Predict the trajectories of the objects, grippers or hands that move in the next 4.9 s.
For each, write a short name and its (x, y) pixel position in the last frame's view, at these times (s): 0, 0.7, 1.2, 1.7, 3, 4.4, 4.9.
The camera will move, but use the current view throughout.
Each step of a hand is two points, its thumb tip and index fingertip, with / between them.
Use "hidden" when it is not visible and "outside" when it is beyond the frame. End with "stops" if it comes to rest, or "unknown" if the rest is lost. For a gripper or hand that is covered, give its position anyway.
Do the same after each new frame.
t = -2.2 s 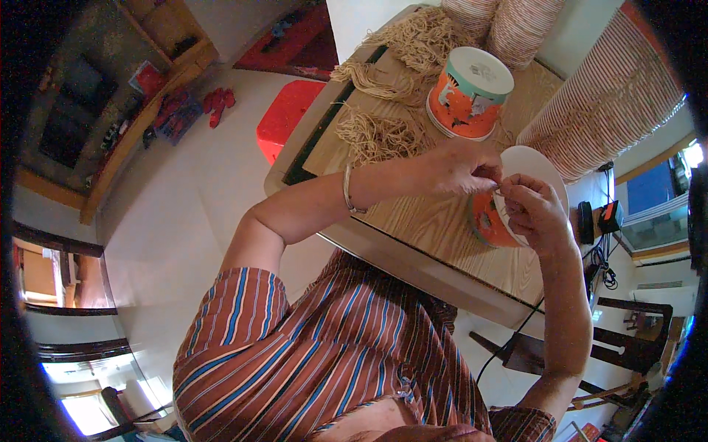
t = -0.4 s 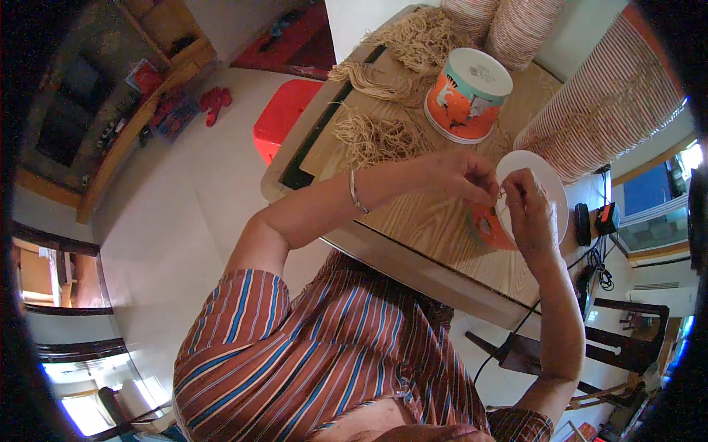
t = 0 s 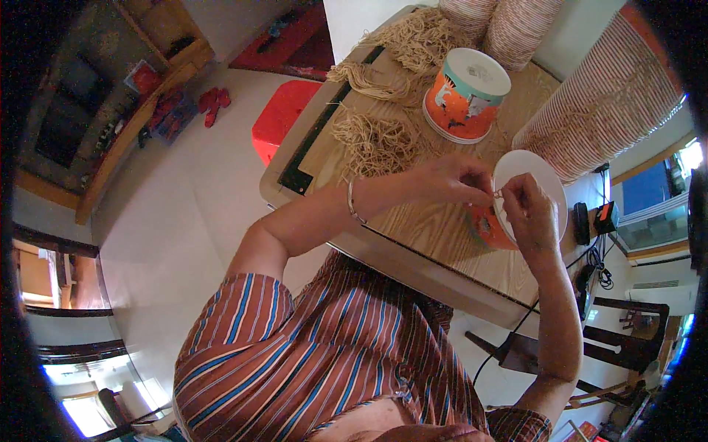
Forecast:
piece of tan twine: (497, 194) (493, 196) (509, 189) (522, 194) (541, 189) (521, 162) (515, 161)
left hand: (486, 204)/(486, 198) (478, 204)/(476, 195) (497, 196)/(499, 188) (494, 204)/(493, 198) (534, 195)/(539, 189) (504, 150)/(502, 145) (508, 164)/(500, 159)
right hand: (509, 190)/(511, 191) (511, 192)/(514, 193) (514, 191)/(518, 185) (550, 193)/(552, 195) (558, 187)/(553, 186) (535, 176)/(531, 183) (516, 167)/(519, 153)

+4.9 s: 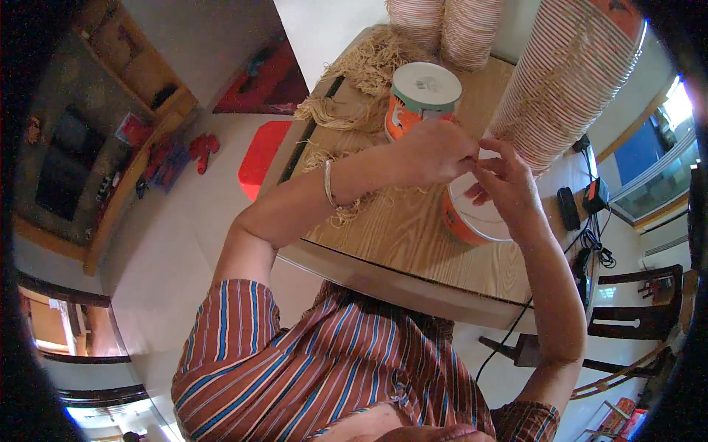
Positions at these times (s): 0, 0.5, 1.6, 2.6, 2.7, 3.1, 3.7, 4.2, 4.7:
orange paper bucket: (485, 202) (487, 196) (486, 234) (487, 231) (486, 231) (486, 233) (489, 234) (491, 236) (492, 240)
piece of tan twine: (476, 162) (478, 169) (478, 203) (482, 188) (482, 189) (480, 193) (481, 197) (469, 211) (460, 212)
left hand: (467, 168)/(460, 164) (461, 153)/(457, 150) (493, 189)/(456, 213) (478, 189)/(466, 193) (478, 190)/(466, 195) (476, 194)/(469, 196) (472, 200)/(470, 191) (448, 188)/(451, 184) (443, 212)/(453, 199)
right hand: (477, 169)/(479, 154) (481, 173)/(481, 177) (487, 202)/(481, 207) (486, 196)/(488, 198) (487, 196)/(489, 198) (485, 200)/(485, 200) (486, 205)/(490, 200) (477, 213)/(480, 217) (470, 212)/(469, 221)

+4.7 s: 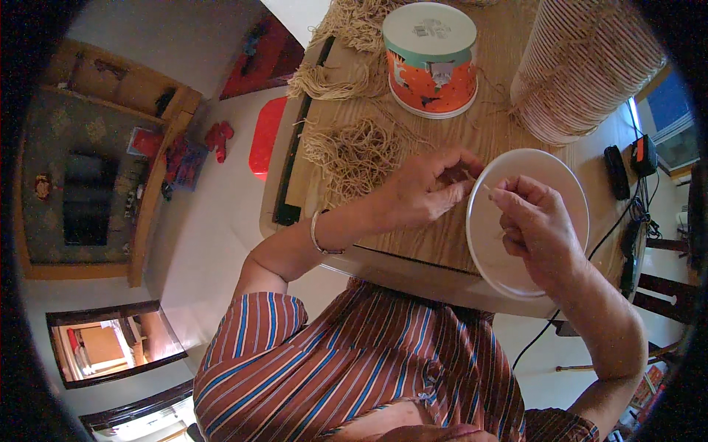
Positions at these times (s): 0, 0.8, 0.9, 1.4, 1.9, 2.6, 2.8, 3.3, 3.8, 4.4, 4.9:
orange paper bucket: (525, 223) (526, 224) (527, 223) (527, 223) (528, 221) (527, 210) (524, 205) (525, 186) (520, 192) (521, 196) (519, 199)
piece of tan twine: (487, 188) (485, 190) (486, 190) (482, 184) (482, 190) (508, 177) (506, 167) (547, 167) (505, 187) (505, 194) (488, 195)
left hand: (466, 188)/(478, 171) (466, 189)/(475, 175) (464, 188)/(474, 175) (465, 191)/(470, 178) (454, 171)/(455, 160) (511, 173)/(510, 160) (513, 166)/(512, 153) (521, 169)/(524, 158) (483, 208)/(493, 202) (487, 219)/(499, 213) (481, 195)/(484, 181)
right hand: (497, 190)/(498, 199) (494, 187)/(490, 195) (492, 186)/(490, 194) (489, 185)/(484, 194) (488, 191)/(487, 194) (509, 204)/(502, 178) (511, 214)/(496, 170) (506, 196)/(508, 174) (508, 177)/(510, 197) (506, 174)/(505, 197) (502, 180)/(506, 202)

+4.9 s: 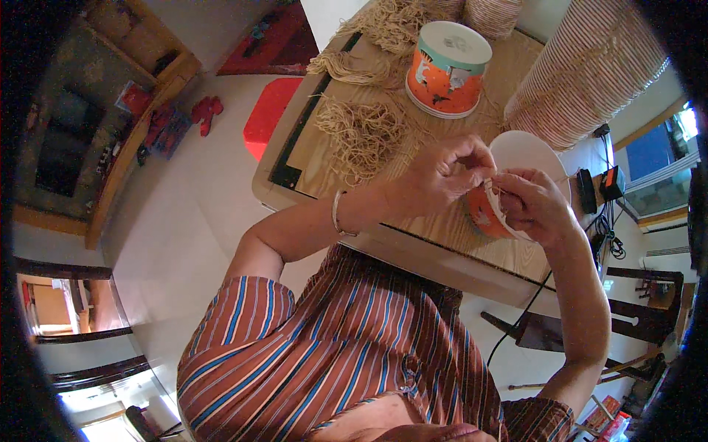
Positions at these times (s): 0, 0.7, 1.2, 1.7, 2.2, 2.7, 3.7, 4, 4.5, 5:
piece of tan twine: (490, 182) (504, 190) (493, 186) (487, 184) (489, 180) (488, 180) (488, 181) (490, 183) (486, 178) (491, 181)
left hand: (486, 180)/(489, 169) (480, 210)/(495, 202) (485, 193)/(485, 185) (476, 182)/(476, 179) (482, 179)/(480, 176) (480, 185)/(479, 174) (479, 183)/(482, 179) stops
right hand: (501, 173)/(503, 191) (502, 175)/(501, 193) (498, 180)/(497, 192) (492, 187)/(494, 189) (493, 185)/(496, 184) (492, 182)/(497, 181) (494, 183)/(493, 185) (497, 182)/(497, 178) (492, 201)/(490, 178) (494, 199)/(500, 188)

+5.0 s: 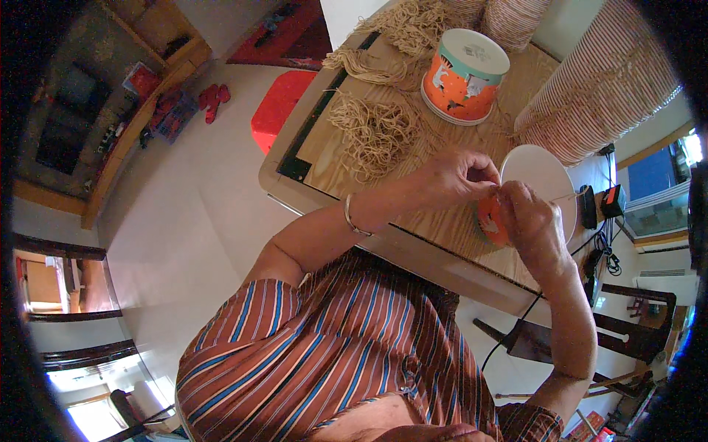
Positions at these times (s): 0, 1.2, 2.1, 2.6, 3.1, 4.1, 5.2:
orange paper bucket: (528, 199) (530, 205) (529, 208) (528, 208) (525, 209) stops
piece of tan twine: (500, 189) (504, 193) (502, 198) (507, 194) (506, 192) (511, 201) (510, 198)
left hand: (492, 190)/(493, 186) (497, 203)/(494, 186) (494, 197)/(494, 190) (498, 190)/(501, 191) (502, 196)/(501, 193) (503, 205)/(501, 199) (506, 207)/(503, 197)
right hand: (501, 207)/(509, 197) (509, 197)/(511, 199) (511, 199)/(509, 204) (510, 205)/(508, 199) (514, 198)/(515, 192) (517, 193)/(517, 205) (515, 199)/(517, 200)

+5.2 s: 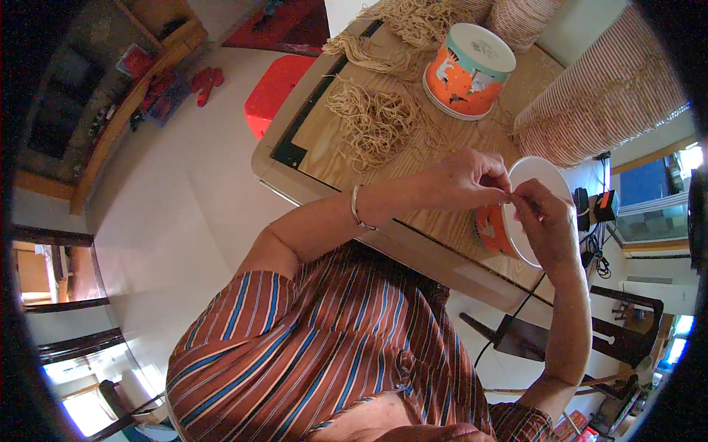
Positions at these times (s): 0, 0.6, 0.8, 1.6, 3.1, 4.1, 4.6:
orange paper bucket: (524, 213) (526, 217) (525, 216) (525, 217) (526, 220) (531, 234) (532, 231)
piece of tan twine: (511, 197) (513, 198) (517, 201) (513, 197) (513, 209) (521, 213) (522, 208)
left hand: (506, 205)/(503, 195) (507, 209)/(505, 201) (507, 205)/(505, 202) (513, 199)/(507, 198) (494, 213)/(498, 200) (502, 222)/(503, 214) (506, 217)/(514, 204)
right hand: (516, 199)/(518, 199) (521, 189)/(518, 205) (526, 199)/(521, 203) (519, 204)/(519, 201) (525, 208)/(528, 209) (537, 204)/(541, 193) (540, 198)/(542, 184)

